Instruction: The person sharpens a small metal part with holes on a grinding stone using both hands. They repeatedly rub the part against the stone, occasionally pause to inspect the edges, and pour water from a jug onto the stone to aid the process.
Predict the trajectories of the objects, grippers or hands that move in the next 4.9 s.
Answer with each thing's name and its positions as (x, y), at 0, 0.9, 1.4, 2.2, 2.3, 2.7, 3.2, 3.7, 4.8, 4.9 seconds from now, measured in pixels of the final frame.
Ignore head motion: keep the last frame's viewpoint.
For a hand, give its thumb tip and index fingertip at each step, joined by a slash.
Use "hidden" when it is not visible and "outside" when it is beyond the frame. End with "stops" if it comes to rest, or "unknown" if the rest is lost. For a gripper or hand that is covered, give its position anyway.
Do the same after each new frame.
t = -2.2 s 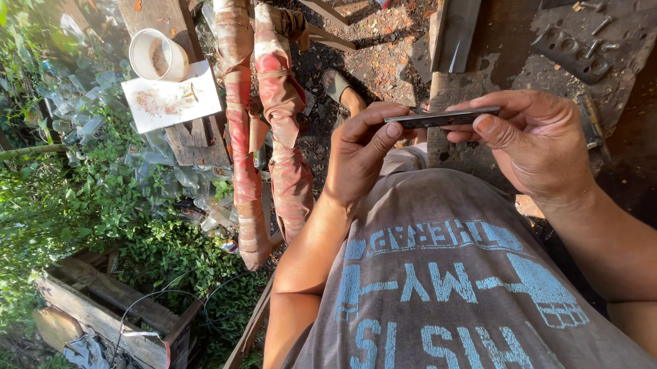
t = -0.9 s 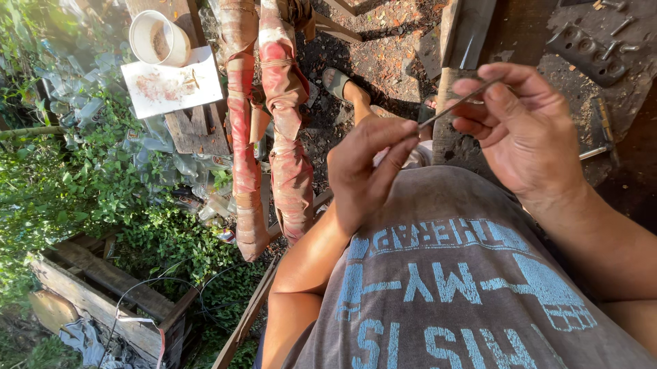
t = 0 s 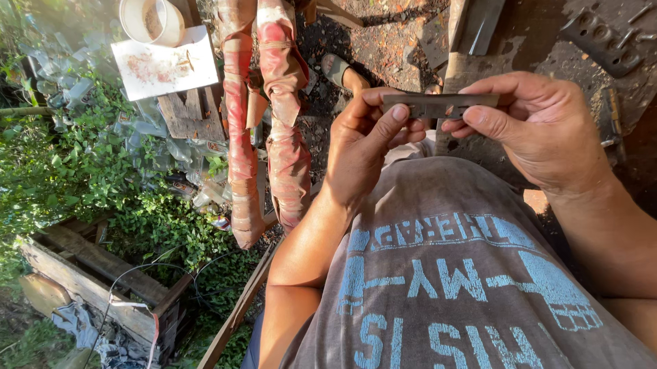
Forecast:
flat metal blade with holes: (439, 106) (440, 127) (443, 125) (450, 128) (478, 94) (507, 97) (484, 129) (453, 166) (465, 95) (465, 99)
left hand: (395, 111)/(401, 99) (395, 133)/(407, 109) (402, 132)/(411, 111) (440, 85)/(469, 64) (427, 76)/(456, 59) (446, 128)/(457, 119) (431, 131)/(440, 129) (428, 141)/(428, 140) (437, 123)/(441, 93) (430, 122)/(435, 97)
right hand: (473, 119)/(464, 94) (481, 130)/(463, 111) (469, 130)/(456, 111) (460, 137)/(438, 123) (475, 116)/(467, 101) (496, 117)/(496, 88) (508, 164)/(478, 121) (471, 155)/(436, 148) (467, 101)/(469, 90) (465, 108)/(467, 95)

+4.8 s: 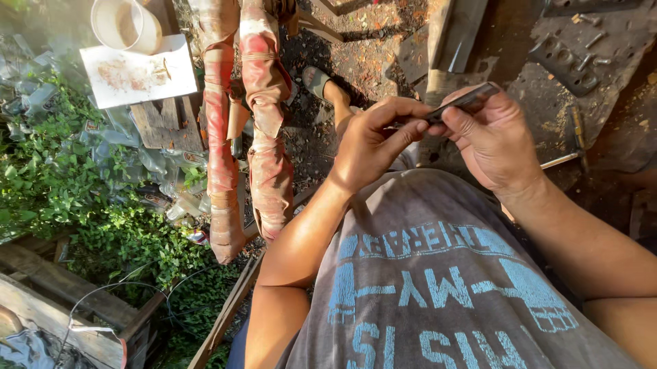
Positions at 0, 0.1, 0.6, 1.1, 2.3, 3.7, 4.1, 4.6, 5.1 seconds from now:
flat metal blade with holes: (452, 107) (451, 110) (414, 48) outside outside outside outside outside outside
left hand: (425, 133)/(430, 103) (418, 131)/(423, 107) (418, 68)/(418, 67) outside outside outside outside outside outside
right hand: (454, 112)/(456, 101) (451, 118)/(453, 105) (456, 97)/(469, 71) (439, 66)/(462, 26) (444, 52)/(464, 22) (451, 46)/(469, 19) (463, 37)/(483, 10) (459, 48)/(475, 21) (456, 49)/(473, 24)

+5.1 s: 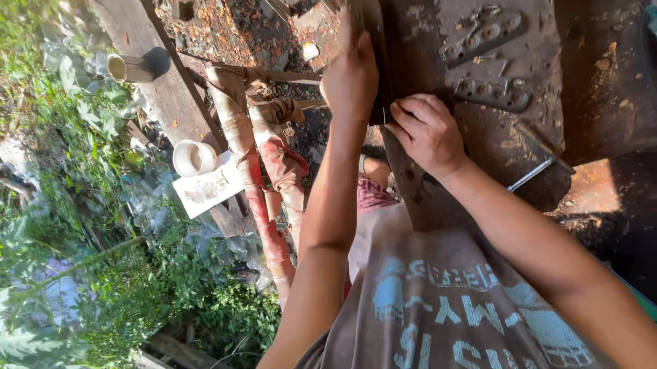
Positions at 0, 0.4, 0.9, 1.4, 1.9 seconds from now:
flat metal blade with holes: (356, 23) (372, 84) (375, 9) (412, 30) (375, 95)
left hand: (369, 52)/(353, 29) (369, 27)/outside (381, 38)/(361, 8) (410, 52)/(405, 48) (375, 94)/(371, 67)
right hand: (395, 123)/(397, 104) (396, 125)/(397, 103) outside/(575, 362) outside (510, 341)/(502, 328)

